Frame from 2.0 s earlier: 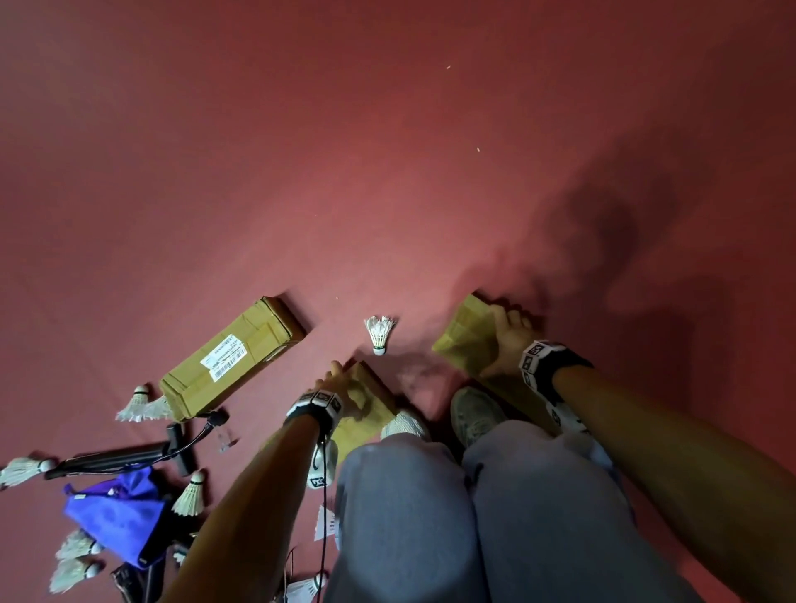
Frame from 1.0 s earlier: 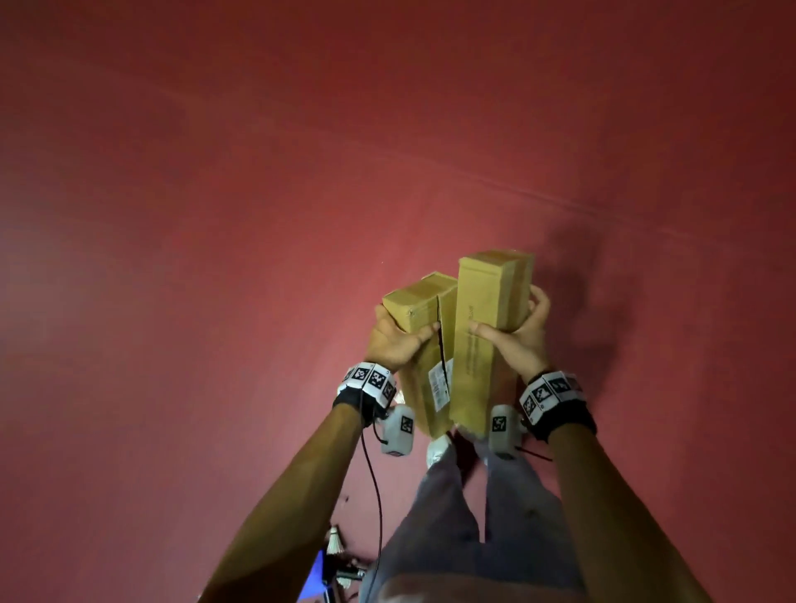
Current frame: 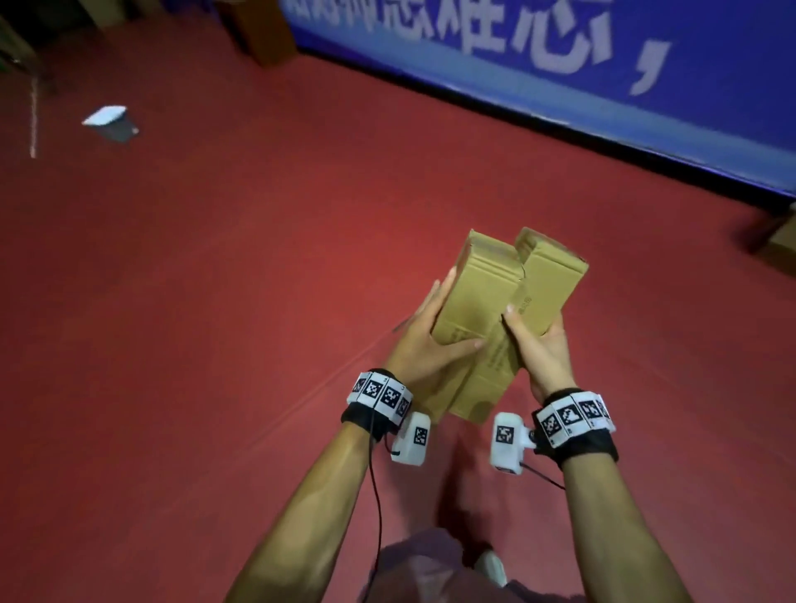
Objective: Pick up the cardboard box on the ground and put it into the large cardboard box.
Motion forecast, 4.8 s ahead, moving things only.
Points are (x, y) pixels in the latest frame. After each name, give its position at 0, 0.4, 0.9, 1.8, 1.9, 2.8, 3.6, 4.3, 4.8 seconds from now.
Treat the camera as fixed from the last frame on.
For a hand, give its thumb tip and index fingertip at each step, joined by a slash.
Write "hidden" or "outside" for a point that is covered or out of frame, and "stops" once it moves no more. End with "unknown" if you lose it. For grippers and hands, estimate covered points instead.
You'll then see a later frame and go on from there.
long cardboard box with split seam: (465, 321) (581, 217) (783, 121) outside outside outside outside outside outside
long brown cardboard box: (520, 321) (640, 215) outside outside outside outside outside outside outside
left hand: (486, 341)/(451, 272) (587, 235)/(561, 190) (781, 144)/(774, 105) outside outside outside outside outside outside
right hand: (504, 307)/(529, 296) (611, 222)/(618, 232) (792, 146)/outside outside outside outside outside outside outside

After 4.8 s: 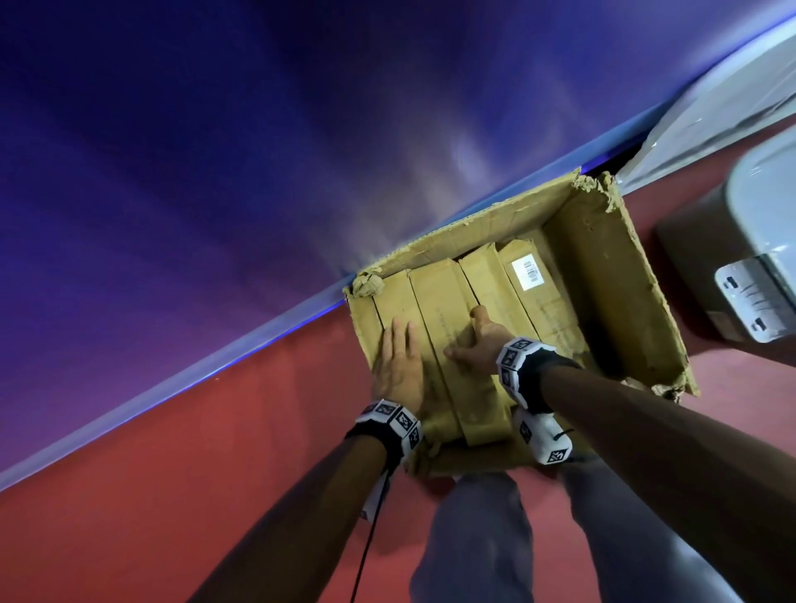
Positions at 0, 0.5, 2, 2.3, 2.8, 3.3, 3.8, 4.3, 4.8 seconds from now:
long cardboard box with split seam: (409, 348) (408, 337) (435, 387) (435, 387) (435, 387) (435, 387) hidden hidden hidden
long brown cardboard box: (458, 351) (460, 345) (482, 412) (482, 412) (482, 412) hidden hidden hidden hidden
left hand: (394, 369)/(408, 319) (405, 384)/(458, 324) unknown
right hand: (446, 351)/(471, 319) (488, 386)/(491, 338) unknown

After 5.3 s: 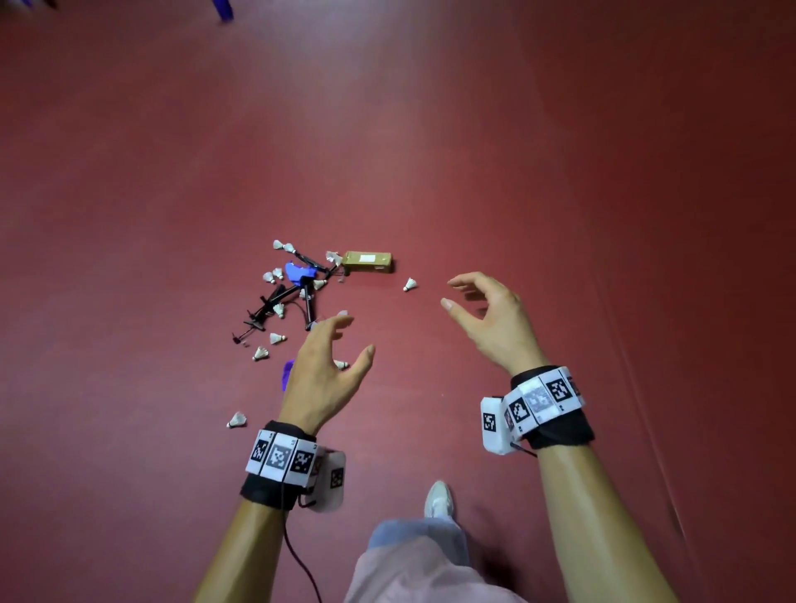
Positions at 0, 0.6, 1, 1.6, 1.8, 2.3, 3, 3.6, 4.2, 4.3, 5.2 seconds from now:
torn cardboard box with labels: (367, 261) (367, 261) (367, 261) (367, 261) (367, 261) (367, 261) (367, 261) (365, 262) (336, 185) (329, 163) (284, 98)
left hand: (371, 349)/(355, 320) (441, 170)/(430, 156) (419, 137)/(406, 127) (345, 129)/(335, 127) (346, 129)/(338, 127) (334, 125)/(328, 123) (340, 234)/(343, 233) (351, 268)/(353, 265) (338, 189)/(332, 192) (331, 167)/(326, 174) (302, 115)/(282, 122)
right hand: (447, 302)/(450, 288) (486, 141)/(489, 134) (450, 103)/(450, 98) (376, 113)/(377, 110) (375, 114)/(377, 112) (370, 106)/(375, 107) (379, 222)/(383, 223) (365, 259)/(372, 260) (339, 181)/(343, 185) (333, 161)/(335, 162) (279, 84)/(263, 84)

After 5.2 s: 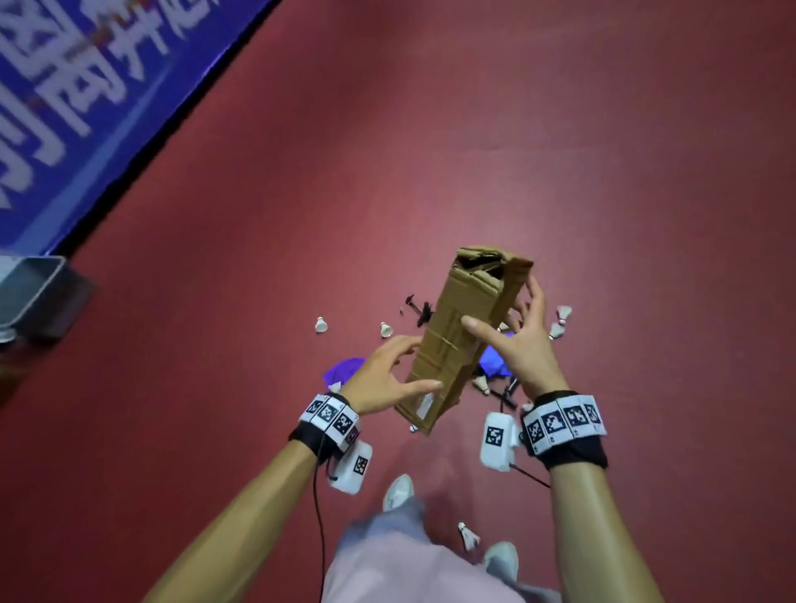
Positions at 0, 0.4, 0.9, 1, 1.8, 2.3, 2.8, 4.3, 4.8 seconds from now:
torn cardboard box with labels: (460, 336) (141, 390) outside outside outside outside outside outside outside
left hand: (438, 384)/(430, 338) (198, 450)/(174, 404) outside outside outside outside outside outside outside
right hand: (464, 322)/(522, 271) (139, 387)/(167, 308) outside outside outside outside outside outside outside

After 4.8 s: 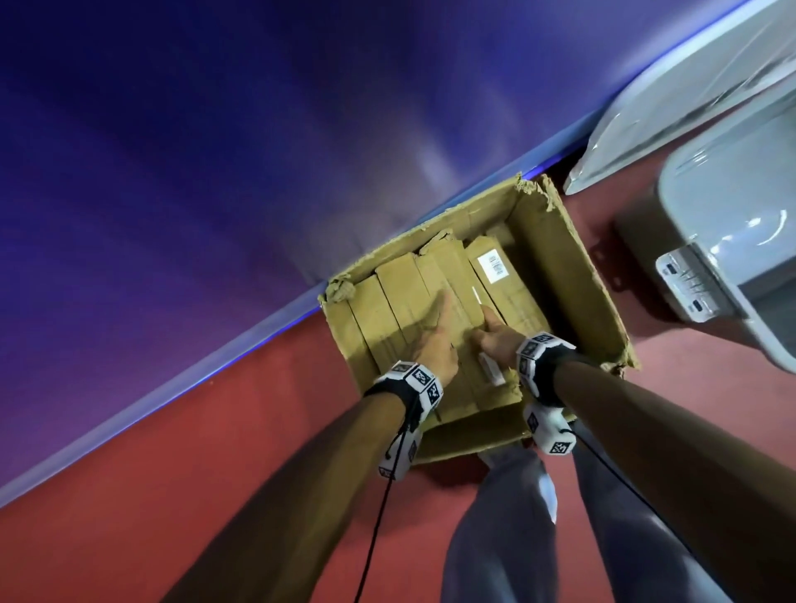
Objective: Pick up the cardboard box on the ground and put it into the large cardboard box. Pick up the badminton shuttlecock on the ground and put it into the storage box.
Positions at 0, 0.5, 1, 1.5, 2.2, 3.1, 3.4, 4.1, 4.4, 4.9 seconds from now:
torn cardboard box with labels: (468, 323) (470, 324) (497, 354) stops
left hand: (448, 356)/(444, 291) (433, 364)/(442, 318) unknown
right hand: (469, 334)/(475, 305) (478, 322)/(498, 299) unknown

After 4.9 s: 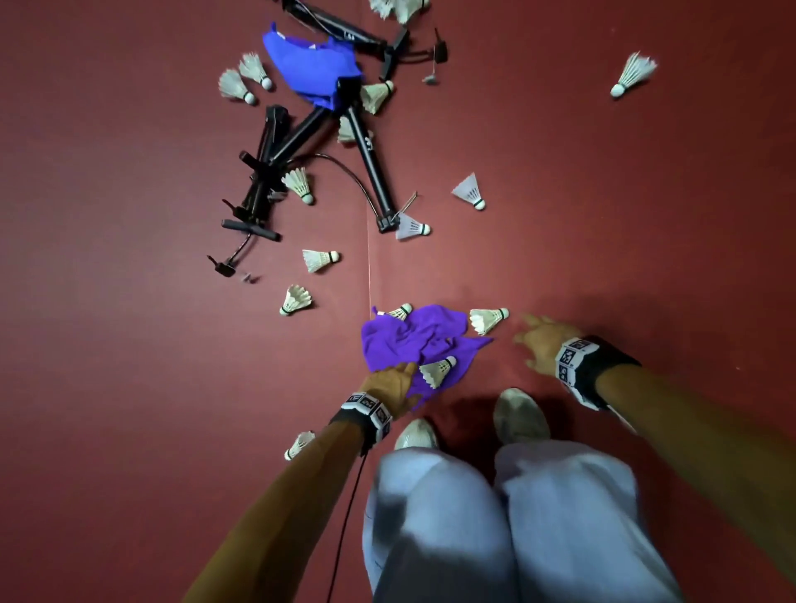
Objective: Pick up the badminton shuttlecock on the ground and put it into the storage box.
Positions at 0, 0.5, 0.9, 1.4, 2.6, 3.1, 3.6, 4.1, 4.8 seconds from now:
white feather shuttlecock: (437, 370) (438, 371) (414, 405) outside hidden hidden hidden hidden outside
white feather shuttlecock: (486, 320) (485, 315) (518, 323) hidden hidden hidden hidden hidden outside
left hand: (421, 393)/(412, 362) (434, 385)/(423, 365) (416, 426)/(395, 399) outside unknown
right hand: (522, 361)/(505, 336) (500, 340)/(484, 329) (553, 363)/(508, 343) unknown

